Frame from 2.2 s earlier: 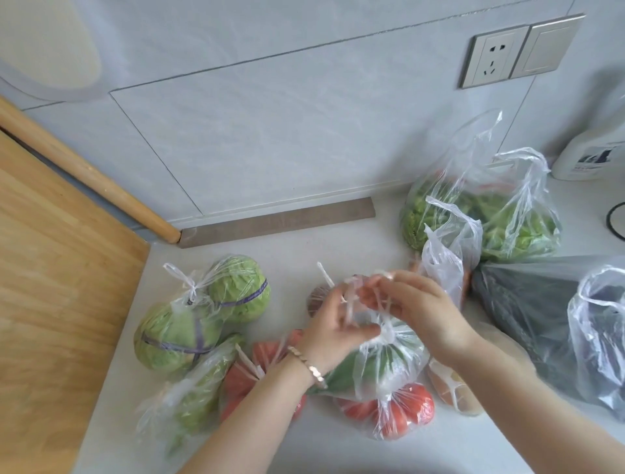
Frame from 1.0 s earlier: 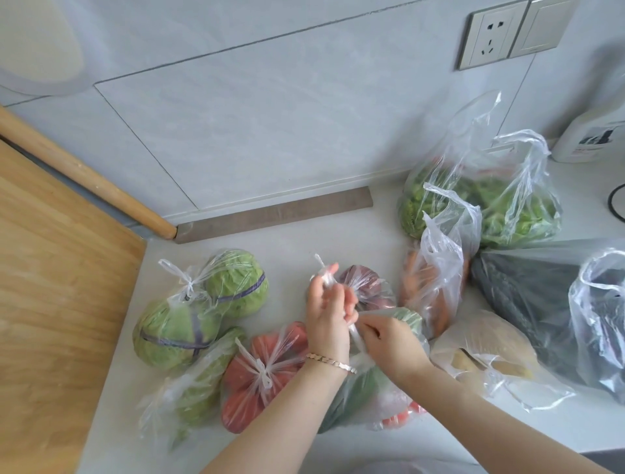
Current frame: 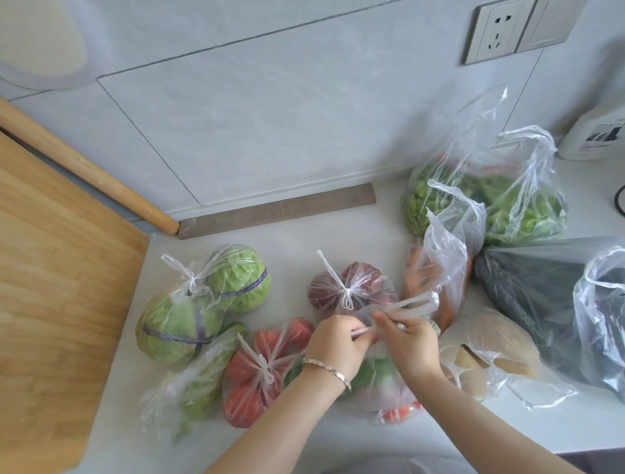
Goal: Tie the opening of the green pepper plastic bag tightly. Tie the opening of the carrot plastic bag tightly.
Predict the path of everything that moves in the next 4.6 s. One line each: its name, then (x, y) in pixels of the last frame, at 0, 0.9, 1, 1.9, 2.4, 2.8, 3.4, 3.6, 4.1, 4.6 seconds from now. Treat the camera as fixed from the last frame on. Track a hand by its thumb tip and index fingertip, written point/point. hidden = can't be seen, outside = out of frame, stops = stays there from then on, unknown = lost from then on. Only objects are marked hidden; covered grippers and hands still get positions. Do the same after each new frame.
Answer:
plastic bag of green peppers: (373, 371) (384, 367) (384, 368) (378, 366) (370, 363) (365, 341) (315, 267) (311, 258) stops
plastic bag of carrots: (441, 269) (441, 269) (441, 269) (441, 269) (441, 269) (441, 269) (443, 281) (454, 277) (453, 267) (456, 260)
left hand: (377, 326)/(364, 349) (381, 321)/(381, 324) (378, 315)/(376, 325) (380, 325)/(386, 331) (348, 325)/(350, 333) (347, 301)/(350, 289) (307, 242)/(309, 222) (437, 287)/(418, 240) (426, 222)/(421, 240) (424, 242)/(400, 253)
right hand: (376, 311)/(370, 324) (385, 328)/(378, 329) (389, 330)/(384, 334) (379, 330)/(370, 324) (387, 346)/(397, 357) (389, 320)/(383, 301) (442, 233)/(443, 256) (434, 218)/(434, 250) (453, 220)/(457, 198) (480, 206)/(461, 197)

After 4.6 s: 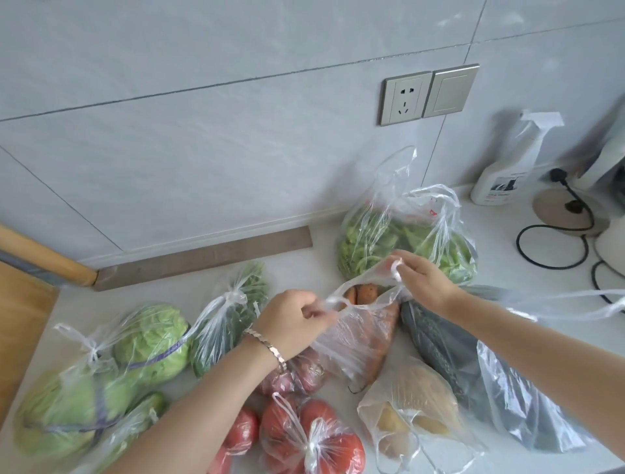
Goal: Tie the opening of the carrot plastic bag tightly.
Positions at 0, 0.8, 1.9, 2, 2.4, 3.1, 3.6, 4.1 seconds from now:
plastic bag of carrots: (361, 332) (371, 343) (220, 450) (222, 443) (239, 420) (254, 420) (254, 422) (248, 418)
left hand: (337, 308)/(311, 323) (301, 276)/(296, 273) (230, 322)/(247, 321) (232, 334)/(235, 317) (230, 342)/(229, 347) (229, 328)/(229, 343) (232, 334)/(232, 350) (187, 360)/(180, 370)
right hand: (393, 265)/(378, 253) (378, 238)/(384, 269) (214, 358)/(223, 390) (229, 346)/(236, 385) (253, 319)/(242, 336) (256, 394)/(245, 377) (262, 367)/(238, 367) (322, 385)/(325, 386)

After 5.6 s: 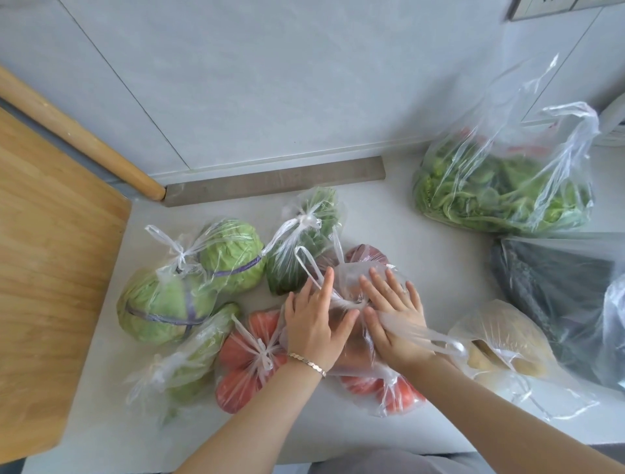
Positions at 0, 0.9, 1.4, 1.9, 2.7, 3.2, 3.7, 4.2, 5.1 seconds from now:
left hand: (357, 302)/(329, 266) (359, 312)/(343, 301) (337, 275)/(347, 265) (330, 275)/(336, 257) (362, 296)/(359, 295) (365, 297)/(360, 305) (352, 289)/(354, 307) (351, 290)/(350, 298) (349, 303)/(356, 311)
right hand: (367, 299)/(364, 274) (374, 310)/(359, 280) (387, 289)/(359, 303) (365, 265)/(364, 288) (367, 278)/(357, 293) (351, 275)/(375, 272) (354, 317)/(343, 301) (355, 308)/(347, 309) (357, 319)/(350, 318)

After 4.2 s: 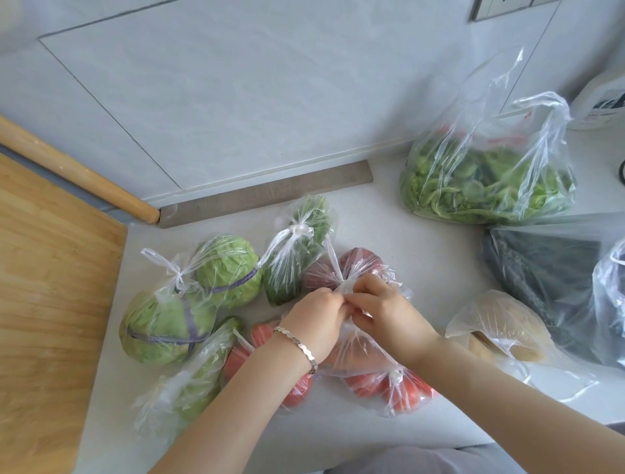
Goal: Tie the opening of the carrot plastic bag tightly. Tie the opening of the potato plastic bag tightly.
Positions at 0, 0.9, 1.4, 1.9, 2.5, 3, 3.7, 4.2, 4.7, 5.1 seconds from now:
plastic bag of potatoes: (498, 332) (498, 332) (498, 332) (498, 332) (516, 340) (515, 333) (512, 349) (507, 349) (510, 347) (518, 347)
left hand: (345, 294)/(346, 302) (345, 306)/(353, 314) (312, 311)/(318, 315) (479, 425)/(523, 367) (474, 306)/(470, 342) (471, 315)/(500, 309) (511, 299)/(526, 292) (502, 296)/(511, 277) (507, 302)/(493, 310) (522, 315)/(519, 319)
right hand: (350, 311)/(344, 313) (354, 321)/(348, 322) (368, 347)/(367, 353) (520, 359)/(522, 308) (572, 418)/(547, 375) (566, 332)/(568, 329) (497, 322)/(508, 330) (500, 304)/(501, 326) (525, 291)/(526, 301) (518, 309)/(523, 304)

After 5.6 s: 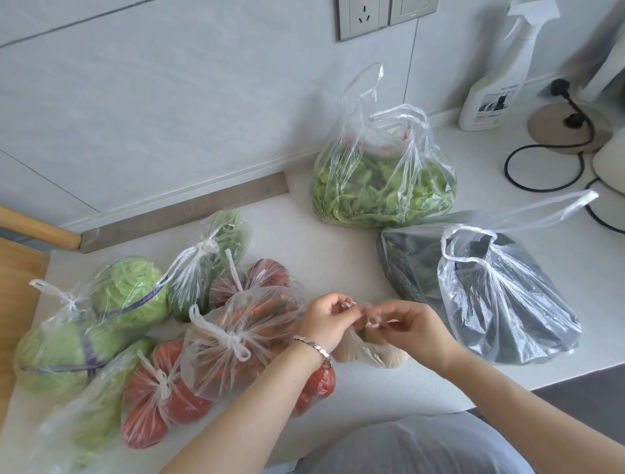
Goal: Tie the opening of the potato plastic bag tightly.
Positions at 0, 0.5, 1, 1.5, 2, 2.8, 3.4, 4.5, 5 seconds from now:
left hand: (366, 306)/(359, 309) (350, 319)/(341, 323) (317, 302)/(308, 294) (349, 296)/(352, 305) (362, 316)/(365, 296) (369, 316)/(368, 313) (367, 311)/(366, 315) (363, 321)/(363, 317) (358, 322)/(358, 323)
right hand: (376, 336)/(365, 317) (388, 322)/(391, 346) (419, 329)/(421, 347) (368, 301)/(356, 293) (365, 314)/(362, 320) (375, 316)/(375, 325) (369, 320)/(376, 300) (367, 336)/(358, 331) (372, 333)/(380, 343)

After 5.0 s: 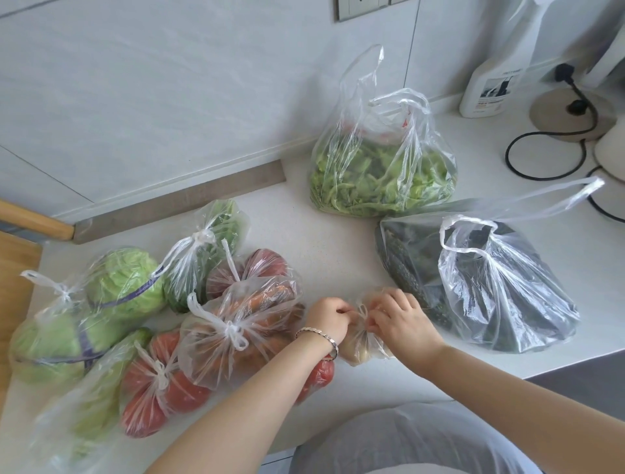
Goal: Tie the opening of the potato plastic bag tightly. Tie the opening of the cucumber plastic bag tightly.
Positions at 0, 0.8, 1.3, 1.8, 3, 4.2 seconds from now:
plastic bag of cucumbers: (477, 279) (494, 293) (509, 285) (500, 282) (520, 288) (566, 260)
left hand: (357, 312)/(357, 313) (449, 239)/(459, 213) (517, 228)/(488, 160) (479, 166)/(498, 216) (524, 183)/(511, 198) (496, 159)/(522, 167)
right hand: (371, 323)/(379, 333) (466, 247)/(475, 214) (605, 219)/(590, 271) (567, 191)/(536, 208) (514, 221)/(527, 235) (605, 137)/outside

